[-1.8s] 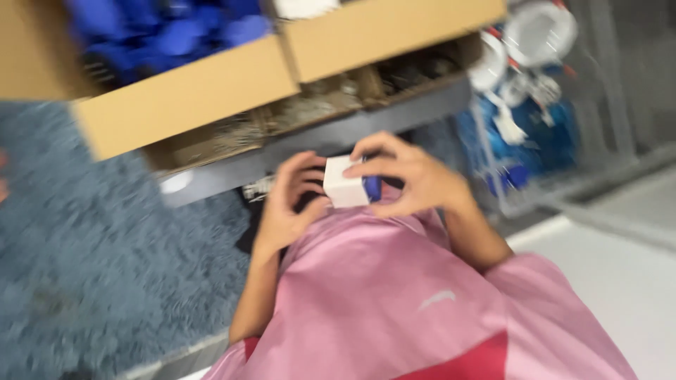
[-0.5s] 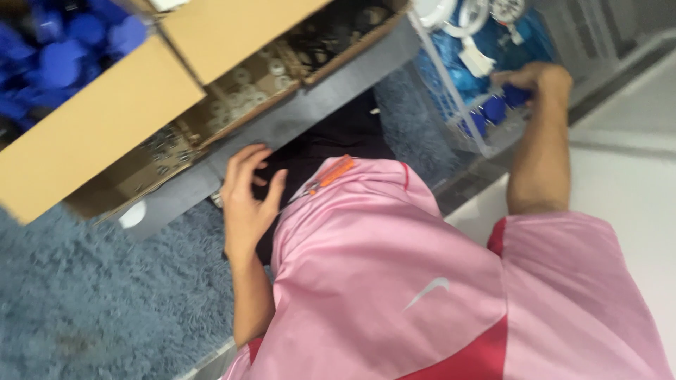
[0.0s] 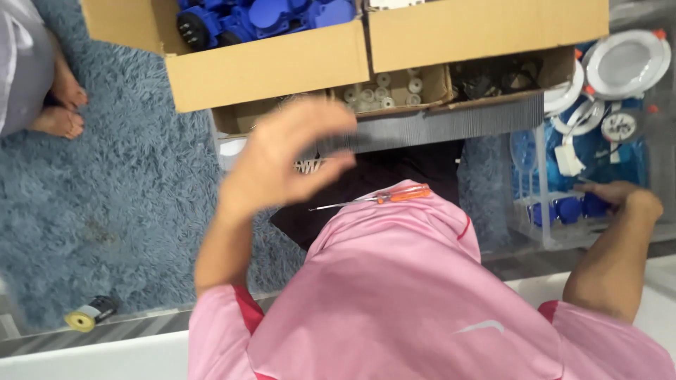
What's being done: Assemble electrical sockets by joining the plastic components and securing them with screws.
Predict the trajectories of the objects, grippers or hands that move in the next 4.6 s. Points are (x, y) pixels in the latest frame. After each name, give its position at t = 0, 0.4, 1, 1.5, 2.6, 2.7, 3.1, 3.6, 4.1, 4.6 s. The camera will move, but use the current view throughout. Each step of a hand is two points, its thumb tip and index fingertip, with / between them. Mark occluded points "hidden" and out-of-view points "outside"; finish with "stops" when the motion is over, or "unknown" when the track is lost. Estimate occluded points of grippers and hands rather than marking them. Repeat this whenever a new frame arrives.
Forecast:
assembled blue and white socket: (596, 204) (553, 190) stops
blue socket front with black core: hidden hidden outside (342, 132) (351, 127) stops
black rubber gasket: hidden hidden hidden hidden (471, 43) (476, 48) (421, 85) (357, 127) (347, 122) (348, 122)
right hand: (569, 186)/(597, 198) (601, 125)/(601, 133) (457, 72)/(467, 76) (444, 66)/(468, 81) (458, 53)/(447, 47) (463, 53)/(453, 45) (494, 64)/(492, 61) (377, 135)/(381, 108) (366, 134)/(362, 127) (365, 130)/(361, 129)

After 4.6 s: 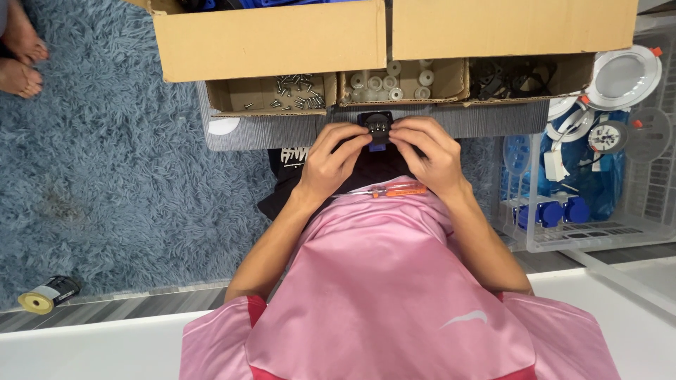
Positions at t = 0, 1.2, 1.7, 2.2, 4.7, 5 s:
blue socket front with black core: (376, 130) (380, 131) (380, 133) (381, 142) (349, 157) (348, 155)
black rubber gasket: (376, 125) (380, 131) (380, 133) (381, 145) (351, 158) (349, 156)
white socket housing: hidden hidden hidden hidden (615, 5) (473, 132)
left hand: (361, 137)/(371, 136) (366, 141)/(370, 139) (385, 154)/(368, 130) (384, 160)/(368, 129) (362, 184)/(348, 129) (361, 183)/(339, 128)
right hand: (392, 133)/(389, 133) (394, 136)/(390, 137) (398, 141)/(389, 140) (401, 128)/(396, 124) outside (508, 130)/(491, 88)

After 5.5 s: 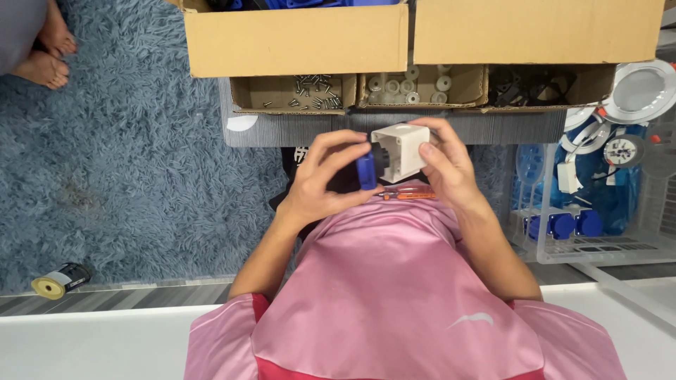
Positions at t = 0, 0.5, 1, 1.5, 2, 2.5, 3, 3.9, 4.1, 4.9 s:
blue socket front with black core: (371, 166) (375, 165) (378, 168) (363, 207) (341, 190) (335, 177) (326, 168) (336, 172) (342, 174) (352, 192)
white socket housing: (401, 151) (401, 152) (397, 151) (370, 179) (349, 165) (348, 156) (345, 151) (347, 149) (347, 148) (352, 164)
left hand: (380, 190)/(367, 146) (386, 184)/(376, 143) (389, 198)/(375, 146) (375, 233)/(374, 146) (350, 206)/(337, 139) (335, 180)/(337, 133) (326, 171)/(340, 133) (343, 179)/(335, 127) (354, 183)/(336, 127) (375, 207)/(343, 145)
right hand: (427, 146)/(416, 122) (422, 149)/(413, 124) (414, 152)/(405, 134) (389, 173)/(379, 165) (407, 113)/(400, 94) (378, 73)/(407, 96) (412, 129)/(412, 94) (376, 165)/(375, 153) (378, 163)/(376, 153) (382, 167)/(382, 165)

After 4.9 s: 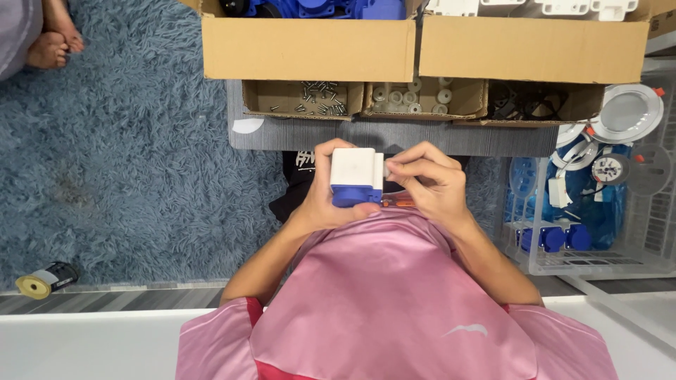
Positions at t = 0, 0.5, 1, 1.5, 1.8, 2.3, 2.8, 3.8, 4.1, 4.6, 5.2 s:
blue socket front with black core: (356, 195) (369, 197) (378, 210) (356, 182) (366, 174) (373, 157) (366, 152) (365, 143) (364, 145) (367, 144) (353, 154)
white socket housing: (356, 168) (367, 169) (381, 187) (360, 162) (361, 154) (353, 161) (346, 158) (344, 148) (343, 149) (346, 148) (315, 165)
orange-handled screwdriver: (393, 203) (393, 203) (393, 203) (393, 203) (393, 203) (386, 205) (418, 206) (374, 138) (341, 122) (344, 121) (430, 123)
left hand: (378, 210)/(348, 149) (393, 211)/(357, 151) (400, 217)/(387, 170) (375, 187)/(365, 153) (371, 186)/(361, 144) (383, 173)/(364, 134) (381, 174)/(355, 130) (380, 167)/(347, 125) (379, 163)/(348, 124) (379, 169)/(350, 125) (285, 136)/(267, 118)
right hand: (386, 171)/(386, 169) (397, 167)/(395, 155) (409, 152)/(390, 178) (392, 171)/(390, 191) (382, 193)/(386, 183) (395, 213)/(394, 197) (432, 215)/(427, 197) (409, 150)/(430, 134) (360, 133)/(377, 120) (376, 130)/(396, 116) (490, 129)/(516, 113)

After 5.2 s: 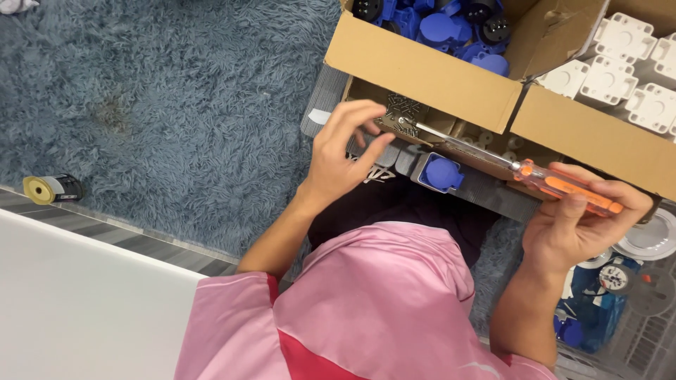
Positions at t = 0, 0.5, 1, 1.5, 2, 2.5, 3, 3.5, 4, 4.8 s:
white socket housing: (420, 168) (420, 168) (420, 168) (420, 168) (420, 168) (420, 168) (420, 168) (437, 178) (431, 181) (422, 185)
orange-handled screwdriver: (528, 172) (529, 179) (533, 187) (542, 188) (547, 188) (548, 193) (571, 209) (598, 174) (542, 152) (529, 165)
small metal screw: (405, 121) (402, 132) (406, 149) (411, 148) (415, 152) (416, 159) (442, 192) (486, 165) hidden hidden
left hand: (390, 136)/(386, 114) (400, 136)/(403, 125) (404, 148)/(412, 139) (406, 152)/(415, 140) (407, 156)/(419, 145) (407, 162)/(418, 153) (435, 196)/(445, 186) (453, 197)/(446, 162) (448, 191)/(445, 157) (444, 194)/(443, 161)
right hand: (581, 195)/(601, 191) (586, 203)/(609, 194) (579, 207)/(609, 199) (596, 209)/(618, 195) (603, 206)/(624, 190) (597, 212)/(629, 192) (642, 223)/(616, 185) (627, 187)/outside (573, 157)/(629, 113) (513, 155)/(594, 116)

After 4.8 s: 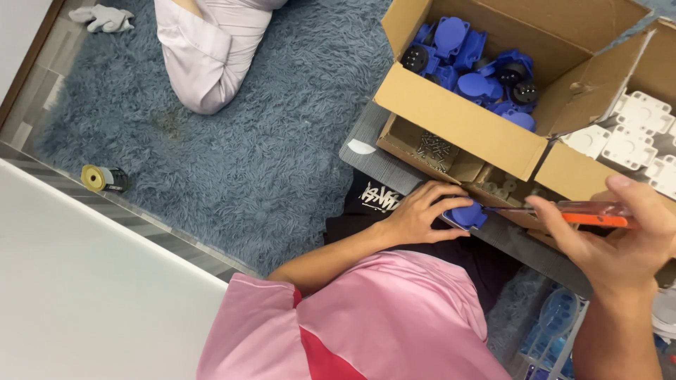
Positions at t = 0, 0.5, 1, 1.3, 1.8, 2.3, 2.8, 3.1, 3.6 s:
orange-handled screwdriver: (555, 213) (545, 211) (537, 212) (545, 218) (542, 211) (548, 215) (545, 211) (544, 214) (551, 217)
right hand: (539, 204)/(617, 177) (561, 231)/(590, 180) (520, 214)/(591, 181) (575, 235)/(579, 190) (523, 198)/(582, 179) (567, 233)/(574, 190) (521, 212)/(591, 183) (574, 230)/(578, 178) (528, 214)/(596, 184)

